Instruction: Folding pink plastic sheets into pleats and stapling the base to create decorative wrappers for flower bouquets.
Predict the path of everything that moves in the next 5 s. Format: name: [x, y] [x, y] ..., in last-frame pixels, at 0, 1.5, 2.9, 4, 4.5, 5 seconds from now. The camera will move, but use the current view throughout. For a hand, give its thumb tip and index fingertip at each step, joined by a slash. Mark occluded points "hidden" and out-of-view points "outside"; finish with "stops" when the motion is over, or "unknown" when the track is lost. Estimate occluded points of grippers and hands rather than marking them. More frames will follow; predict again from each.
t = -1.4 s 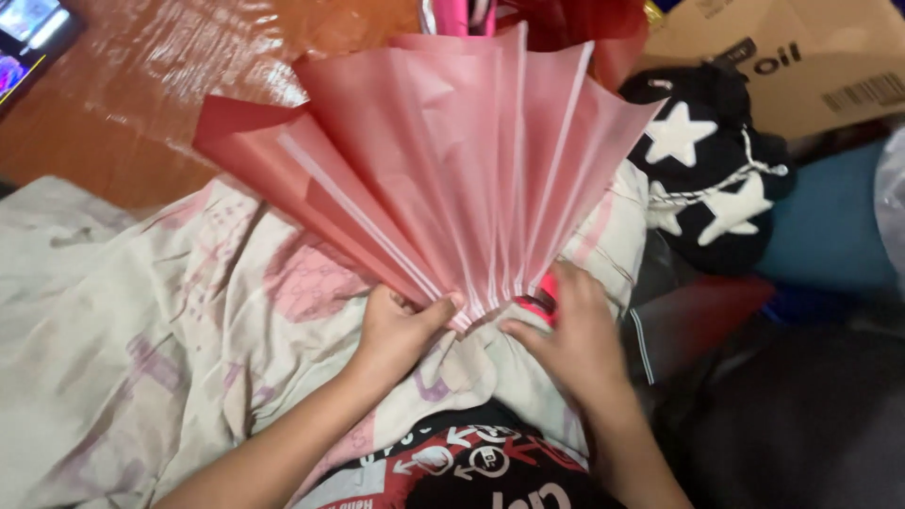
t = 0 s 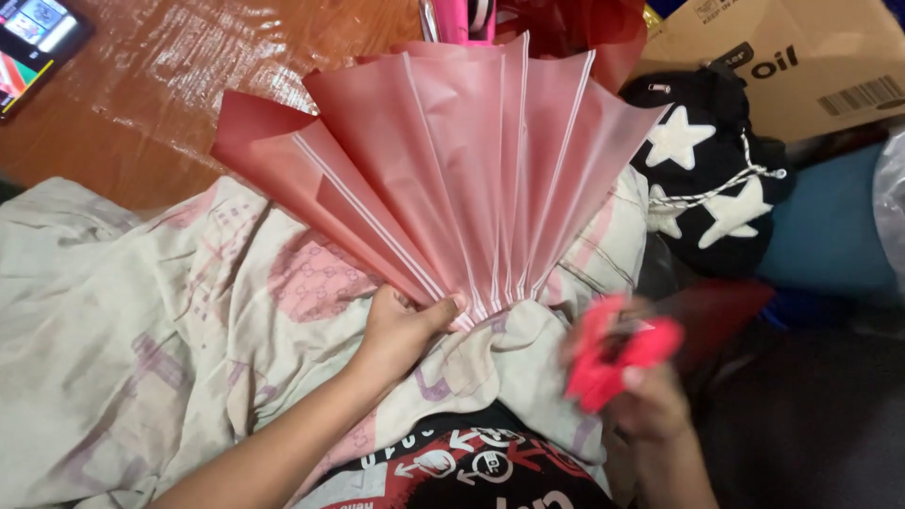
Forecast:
pink stapler: [617, 351] [514, 366] [475, 353] stops
pleated pink plastic fan: [452, 170] [444, 179] [376, 140] [410, 127] [695, 12] outside
left hand: [454, 303]/[452, 294] [489, 328]/[465, 298] [392, 276]/[398, 282] [395, 288]/[397, 256] [374, 274]/[384, 255] [371, 268]/[385, 256]
right hand: [626, 376]/[602, 317] [518, 314]/[510, 347] [449, 253]/[445, 240] [553, 162]/[550, 158] unknown

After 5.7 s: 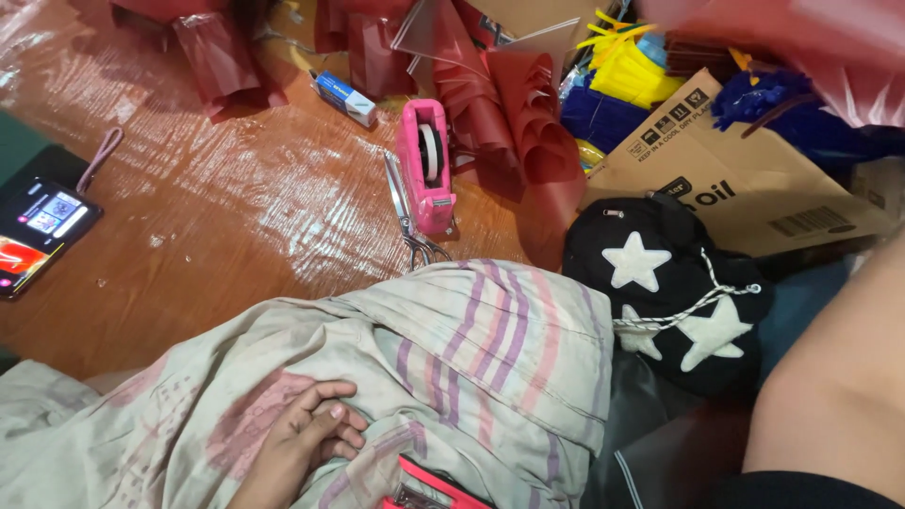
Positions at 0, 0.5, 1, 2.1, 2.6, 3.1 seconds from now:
pleated pink plastic fan: [806, 49] [787, 40] [765, 30] [845, 100] [803, 168] [702, 334]
left hand: [335, 408]/[353, 391] [332, 414]/[350, 398] [335, 413]/[353, 394] [312, 414]/[335, 399] [317, 402]/[335, 382] outside

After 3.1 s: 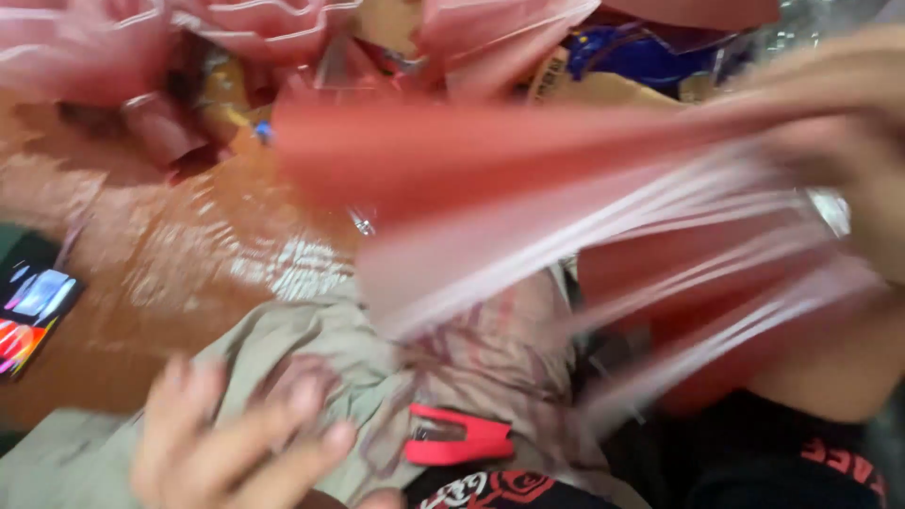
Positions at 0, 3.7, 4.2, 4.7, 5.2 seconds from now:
pleated pink plastic fan: [566, 226] outside stops
pleated pink plastic fan: [495, 40] hidden hidden outside [667, 7]
left hand: [400, 475]/[352, 401] [201, 383]/[202, 368] [187, 407]/[182, 387] [183, 402]/[180, 381] [177, 404]/[176, 386]

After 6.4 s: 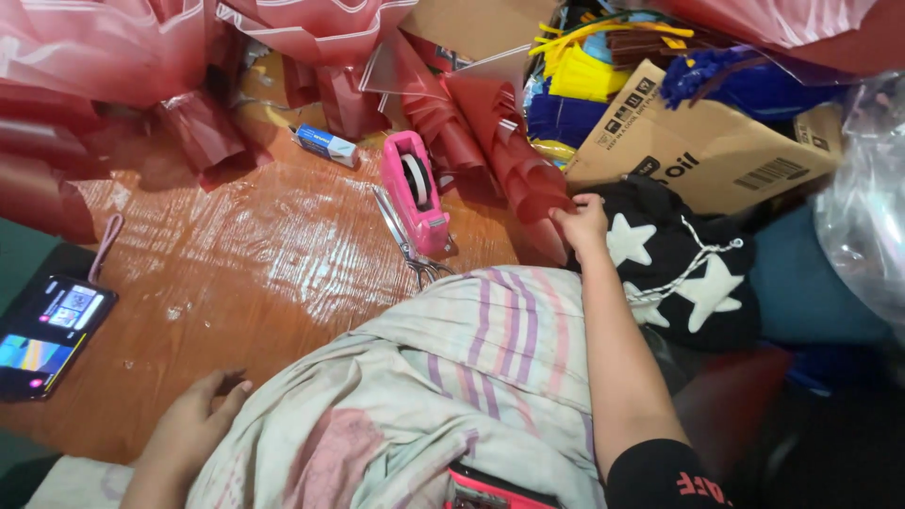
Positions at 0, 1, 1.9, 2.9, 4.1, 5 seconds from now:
folded pink plastic sheet: [540, 195] [500, 418] [236, 286] [290, 316] [291, 243] [377, 233]
folded pink plastic sheet: [512, 148] [512, 148] [530, 138] [520, 291] [367, 233] [406, 226]
left hand: [241, 390]/[238, 380] [460, 350]/[449, 290] [370, 316]/[361, 316] [409, 366]/[412, 344] [365, 312]/[360, 300] [164, 330]/[117, 326]
right hand: [555, 211]/[574, 199] [544, 442]/[519, 428] [569, 176]/[571, 179] [639, 88]/[619, 88] [419, 339]/[416, 321] [426, 312]/[427, 287]

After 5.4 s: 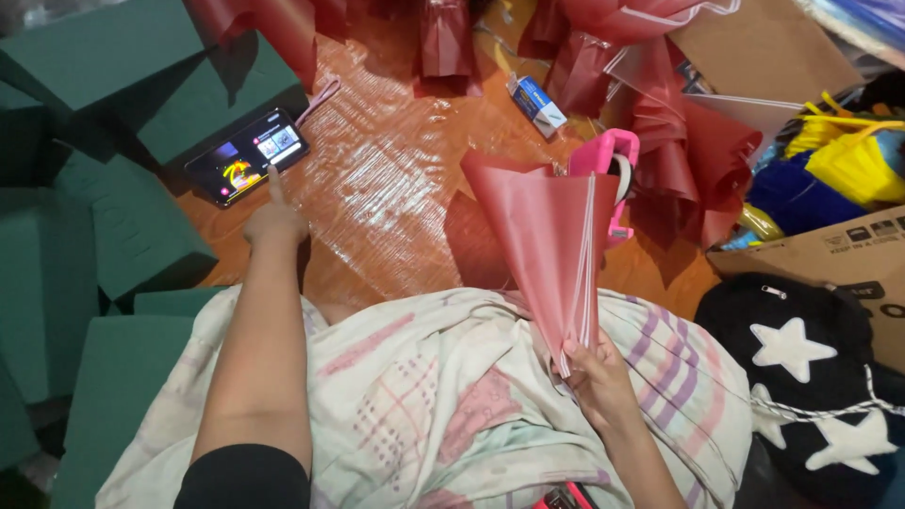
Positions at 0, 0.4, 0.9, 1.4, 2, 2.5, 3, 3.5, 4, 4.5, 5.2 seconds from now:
folded pink plastic sheet: [537, 247] [534, 251] [534, 255] [528, 251] [481, 248] [483, 259] [558, 264] [545, 260] [492, 243] [489, 256] [493, 261]
folded pink plastic sheet: [573, 254] [569, 258] [571, 260] [631, 237] [565, 257] [558, 229] [674, 279] [675, 269] [600, 250] [571, 260] [585, 266]
left hand: [292, 222]/[266, 165] [290, 216]/[261, 168] [363, 242]/[354, 216] [580, 391]/[550, 353] [551, 391]/[544, 357] [562, 379]/[537, 348] [558, 406]/[550, 369] [550, 397]/[546, 371] [558, 375]/[537, 344] [560, 388]/[538, 338] [549, 392]/[532, 340]
right hand: [569, 345]/[565, 326] [568, 346]/[563, 322] [565, 347]/[563, 321] [555, 380]/[573, 342] [560, 372]/[552, 363] [567, 380]/[545, 353] [733, 318]/[783, 268] [783, 273]/[800, 254] [562, 394]/[566, 376] [559, 402]/[566, 387] [560, 413]/[573, 386]

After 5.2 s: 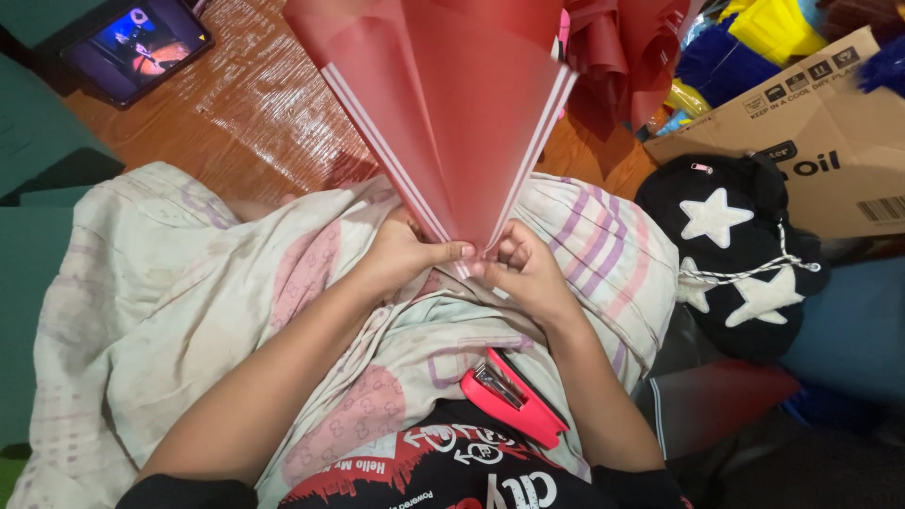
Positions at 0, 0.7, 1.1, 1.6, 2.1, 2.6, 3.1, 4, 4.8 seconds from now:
pink stapler: [513, 399] [513, 399] [513, 399] [513, 399] [508, 369] [547, 362] [593, 317] [517, 309] [541, 372]
folded pink plastic sheet: [396, 120] [386, 123] [384, 116] [365, 111] [350, 121] [348, 111] [350, 123] [342, 136] [353, 115]
folded pink plastic sheet: [488, 120] [475, 122] [469, 122] [465, 116] [419, 124] [417, 114] [426, 127] [476, 161] [419, 129]
left hand: [464, 254]/[450, 211] [465, 256]/[454, 213] [466, 255]/[450, 211] [467, 251]/[447, 211] [471, 250]/[459, 233] [484, 261]/[458, 216] [500, 275]/[467, 227] [506, 286]/[482, 238] [483, 264]/[457, 222]
right hand: [470, 265]/[483, 240] [473, 270]/[484, 245] [468, 273]/[481, 247] [491, 286]/[514, 243] [502, 395]/[511, 332] [586, 341]/[529, 312] [616, 309]/[576, 286] [542, 282]/[499, 306] [543, 333]/[536, 312]

